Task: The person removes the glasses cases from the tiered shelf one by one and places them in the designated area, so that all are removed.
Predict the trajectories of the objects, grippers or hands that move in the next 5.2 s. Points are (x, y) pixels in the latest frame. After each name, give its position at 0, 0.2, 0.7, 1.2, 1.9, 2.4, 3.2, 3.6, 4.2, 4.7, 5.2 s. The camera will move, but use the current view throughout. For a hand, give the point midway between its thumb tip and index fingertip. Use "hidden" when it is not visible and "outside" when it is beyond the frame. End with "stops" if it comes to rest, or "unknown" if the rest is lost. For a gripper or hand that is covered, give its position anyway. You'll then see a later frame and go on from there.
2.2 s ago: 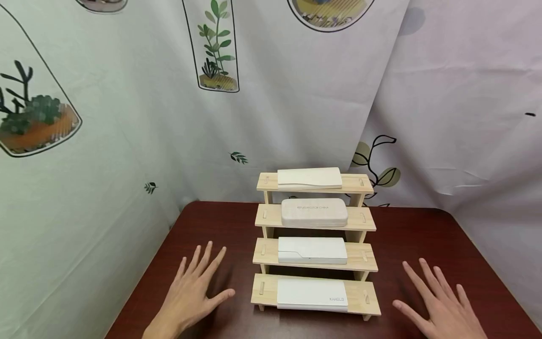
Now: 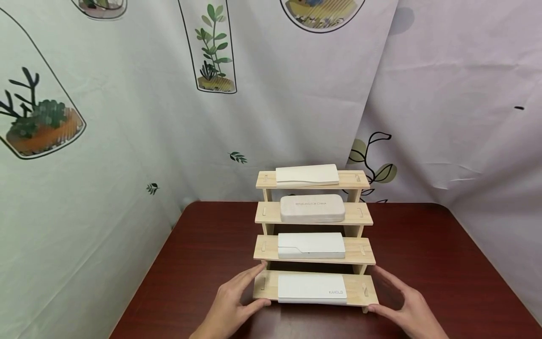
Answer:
flat white glasses case with logo: (312, 288) (312, 288) (312, 288) (312, 288) (312, 288) (312, 288) (312, 288) (312, 287) (308, 286) (289, 273) (258, 236)
left hand: (264, 286) (269, 291) (279, 293) (284, 292) (282, 291) (283, 290) (284, 291) (283, 289) (279, 283) (257, 270) (222, 237)

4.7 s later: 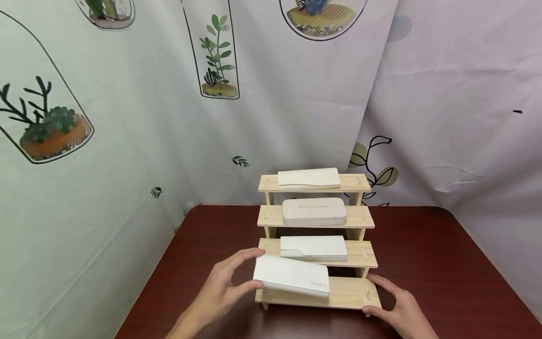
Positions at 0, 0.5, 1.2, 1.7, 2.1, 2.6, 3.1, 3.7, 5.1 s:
flat white glasses case with logo: (291, 275) (260, 238) (228, 202) (222, 204) (224, 213) stops
left hand: (259, 272) (225, 239) (196, 206) (194, 207) (199, 213) (203, 217) stops

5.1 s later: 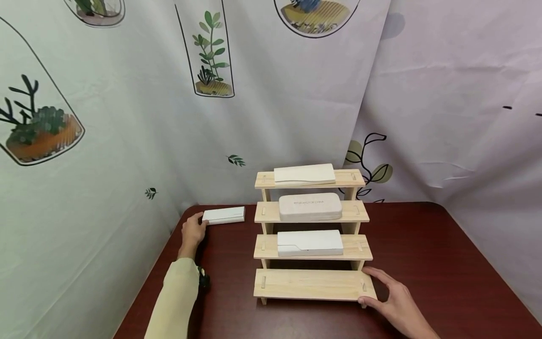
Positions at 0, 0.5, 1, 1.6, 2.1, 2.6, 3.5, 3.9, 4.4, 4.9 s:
left hand: (198, 218) (198, 215) (197, 210) (207, 205) (224, 205) (244, 216) (269, 235) (276, 240) (280, 243) (282, 244)
right hand: (358, 287) (357, 286) (363, 271) (372, 251) (367, 246) (363, 245) (360, 246) stops

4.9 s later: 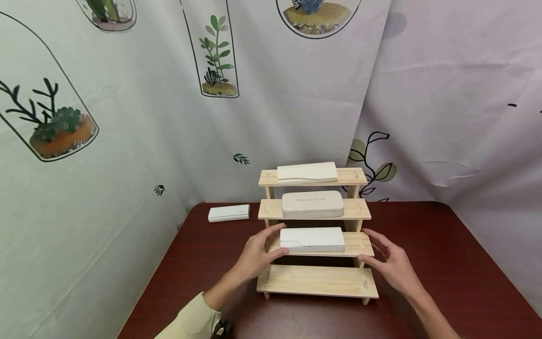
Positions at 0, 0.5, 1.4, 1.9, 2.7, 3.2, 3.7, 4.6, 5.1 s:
white rectangular glasses case with angled seam: (313, 239) (313, 239) (313, 239) (313, 239) (311, 237) (307, 233) (300, 227) (272, 212) (255, 207)
left hand: (284, 240) (284, 240) (284, 240) (284, 240) (280, 236) (275, 234) (267, 228) (239, 216) (222, 212)

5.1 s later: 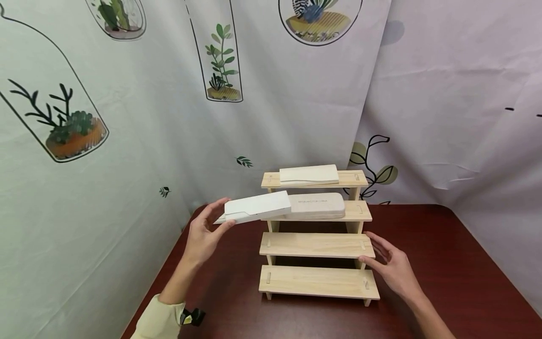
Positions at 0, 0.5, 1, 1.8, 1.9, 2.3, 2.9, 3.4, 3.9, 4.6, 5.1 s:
white rectangular glasses case with angled seam: (257, 207) (243, 206) (233, 207) (227, 216) (226, 218) (228, 225) stops
left hand: (226, 212) (212, 211) (204, 212) (200, 220) (200, 222) (201, 226) stops

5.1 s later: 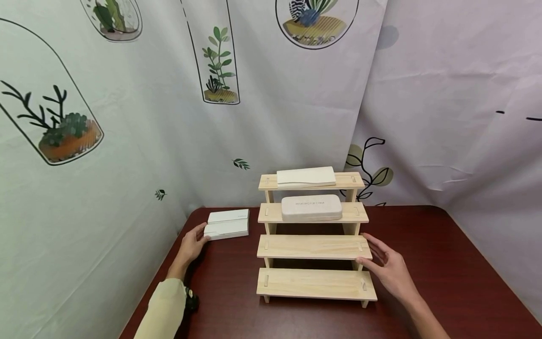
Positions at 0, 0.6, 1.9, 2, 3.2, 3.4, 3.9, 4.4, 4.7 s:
left hand: (201, 232) (200, 231) (196, 230) (196, 229) (195, 219) (198, 217) (211, 213) (225, 209) (235, 207)
right hand: (359, 248) (359, 247) (358, 248) (359, 248) (362, 245) (363, 242) (367, 235) (372, 226) (371, 220)

